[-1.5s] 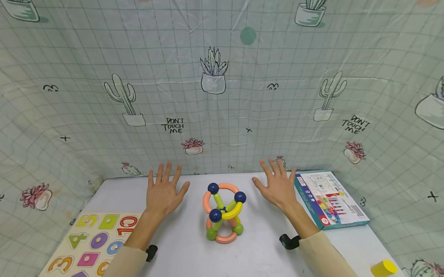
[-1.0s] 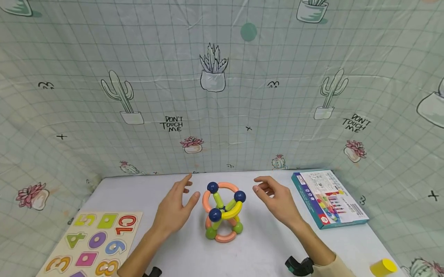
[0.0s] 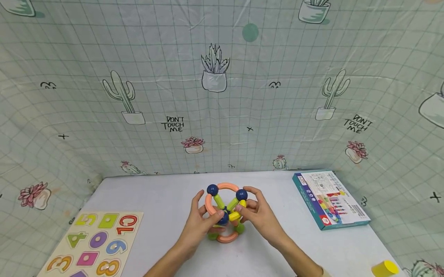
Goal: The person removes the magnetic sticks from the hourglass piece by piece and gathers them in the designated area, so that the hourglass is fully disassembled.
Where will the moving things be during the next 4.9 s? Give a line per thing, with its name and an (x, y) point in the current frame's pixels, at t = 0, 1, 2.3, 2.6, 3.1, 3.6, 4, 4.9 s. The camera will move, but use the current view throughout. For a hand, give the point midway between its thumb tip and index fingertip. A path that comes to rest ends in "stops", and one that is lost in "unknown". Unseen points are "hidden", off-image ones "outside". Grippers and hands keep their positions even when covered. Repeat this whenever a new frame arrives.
yellow curved magnetic stick: (239, 212) (239, 210) (242, 208) (241, 208) (243, 209) (245, 208) (246, 208) (253, 198)

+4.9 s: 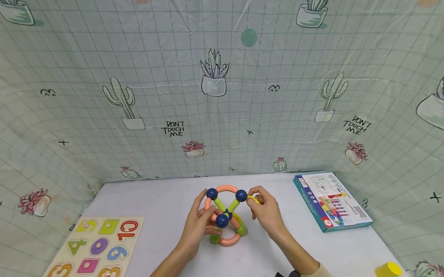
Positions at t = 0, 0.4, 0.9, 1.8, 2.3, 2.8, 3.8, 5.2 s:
yellow curved magnetic stick: (255, 201) (256, 201) (259, 201) (264, 209) (260, 212) (262, 210) hidden hidden
left hand: (212, 195) (213, 196) (212, 195) (212, 195) (212, 196) (212, 196) (210, 195) (220, 185)
right hand: (249, 197) (249, 197) (253, 193) (259, 199) (258, 202) (260, 203) (242, 191) (235, 196)

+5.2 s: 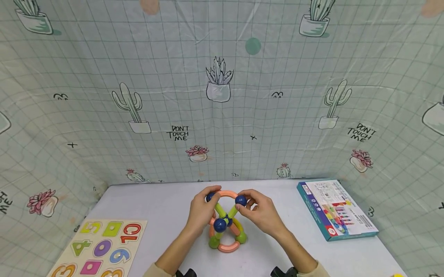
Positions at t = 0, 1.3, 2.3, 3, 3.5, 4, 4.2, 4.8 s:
right hand: (238, 201) (238, 200) (240, 200) (240, 200) (240, 201) (245, 196) stops

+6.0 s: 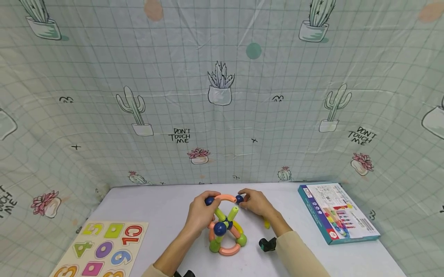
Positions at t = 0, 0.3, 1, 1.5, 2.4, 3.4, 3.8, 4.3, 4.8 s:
short light green magnetic stick: (233, 214) (233, 214) (233, 214) (232, 213) (233, 215) (244, 203) (258, 196) (266, 197) (265, 199)
right hand: (240, 198) (240, 198) (243, 193) (235, 215) (232, 218) (243, 205) (258, 195) (268, 195) (267, 196)

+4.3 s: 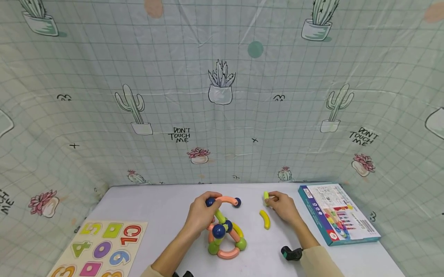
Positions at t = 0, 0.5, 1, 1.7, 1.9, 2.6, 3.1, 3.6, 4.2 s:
pink curved magnetic stick: (227, 199) (226, 199) (227, 199) (227, 199) (227, 200) (227, 200) (230, 197) (233, 207) (237, 210)
dark blue magnetic ball: (210, 202) (210, 202) (210, 202) (210, 202) (210, 202) (212, 201) (216, 201) (218, 200) (221, 201)
right hand: (268, 196) (267, 196) (268, 198) (268, 194) (261, 190) (229, 198) (233, 195) (229, 202) (230, 203)

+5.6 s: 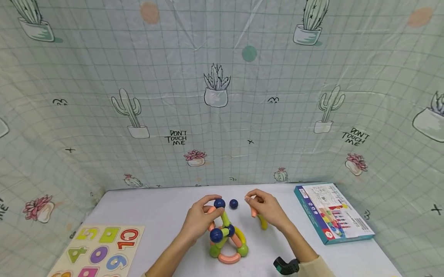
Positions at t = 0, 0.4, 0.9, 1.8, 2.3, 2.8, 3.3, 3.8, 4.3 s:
pink curved magnetic stick: (253, 207) (268, 216) (269, 219) (265, 221) (263, 222) hidden hidden hidden hidden
dark blue magnetic ball: (219, 204) (219, 204) (219, 204) (220, 204) (221, 203) (222, 203) (227, 202) stops
right hand: (246, 198) (262, 204) (265, 209) (261, 211) (254, 204) (225, 203) (226, 202) stops

